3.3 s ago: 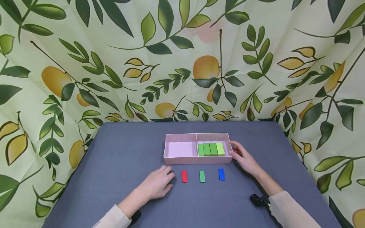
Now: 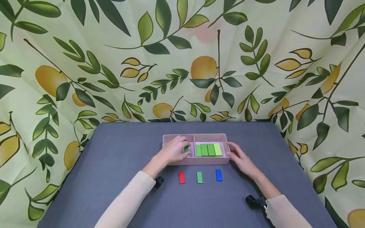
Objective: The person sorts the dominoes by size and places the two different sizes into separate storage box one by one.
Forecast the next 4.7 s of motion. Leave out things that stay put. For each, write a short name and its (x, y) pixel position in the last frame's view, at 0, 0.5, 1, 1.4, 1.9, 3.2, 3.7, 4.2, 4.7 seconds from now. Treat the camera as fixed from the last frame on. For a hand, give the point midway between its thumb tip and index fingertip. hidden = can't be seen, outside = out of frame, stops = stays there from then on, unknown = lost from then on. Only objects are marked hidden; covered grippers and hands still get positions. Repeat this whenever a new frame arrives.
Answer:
left hand: (192, 151) (194, 152) (193, 153) (193, 154) (194, 153) (187, 161) (186, 174) (186, 185) (185, 184)

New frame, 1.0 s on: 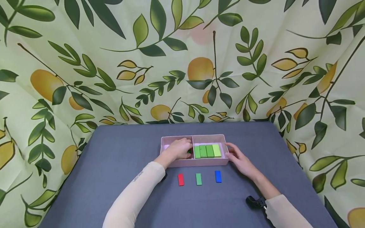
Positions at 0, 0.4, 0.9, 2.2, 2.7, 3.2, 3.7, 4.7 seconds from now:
left hand: (192, 154) (191, 155) (193, 154) (186, 163) (185, 176) (184, 187) (184, 186) (185, 177)

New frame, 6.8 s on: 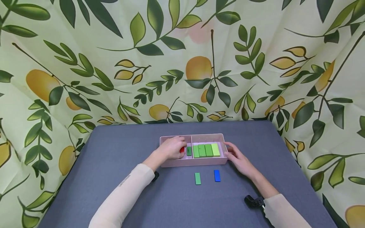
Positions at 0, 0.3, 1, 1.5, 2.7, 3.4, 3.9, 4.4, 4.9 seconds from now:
left hand: (186, 151) (186, 152) (188, 154) (187, 150) (200, 167) (203, 183) (202, 185) stops

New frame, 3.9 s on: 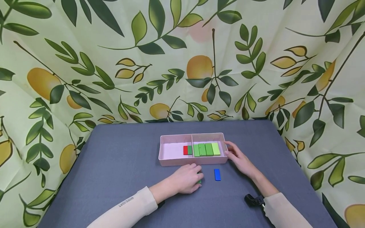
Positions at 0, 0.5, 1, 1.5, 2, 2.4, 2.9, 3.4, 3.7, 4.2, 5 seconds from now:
small green domino: (200, 181) (199, 181) (197, 182) hidden hidden hidden (186, 157) (183, 151) stops
left hand: (203, 184) (203, 183) (201, 184) (199, 184) (196, 177) (190, 169) (187, 160) (185, 154) stops

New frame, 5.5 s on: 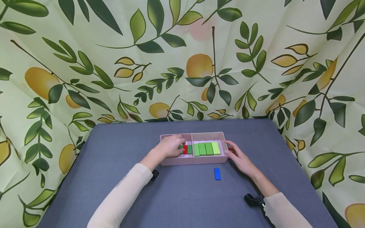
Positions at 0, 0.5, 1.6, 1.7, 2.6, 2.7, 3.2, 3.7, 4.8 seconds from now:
left hand: (185, 149) (186, 148) (208, 156) (211, 157) (222, 177) (221, 178) (222, 182) (219, 185) (199, 185)

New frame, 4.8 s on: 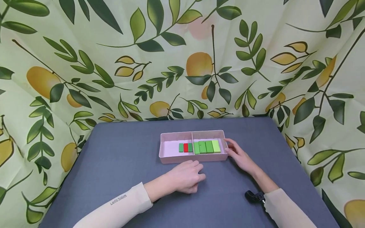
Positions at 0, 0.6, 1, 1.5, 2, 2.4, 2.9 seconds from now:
small blue domino: hidden (185, 156) (178, 142) (175, 146) stops
left hand: (200, 183) (186, 166) (180, 152) (178, 147) stops

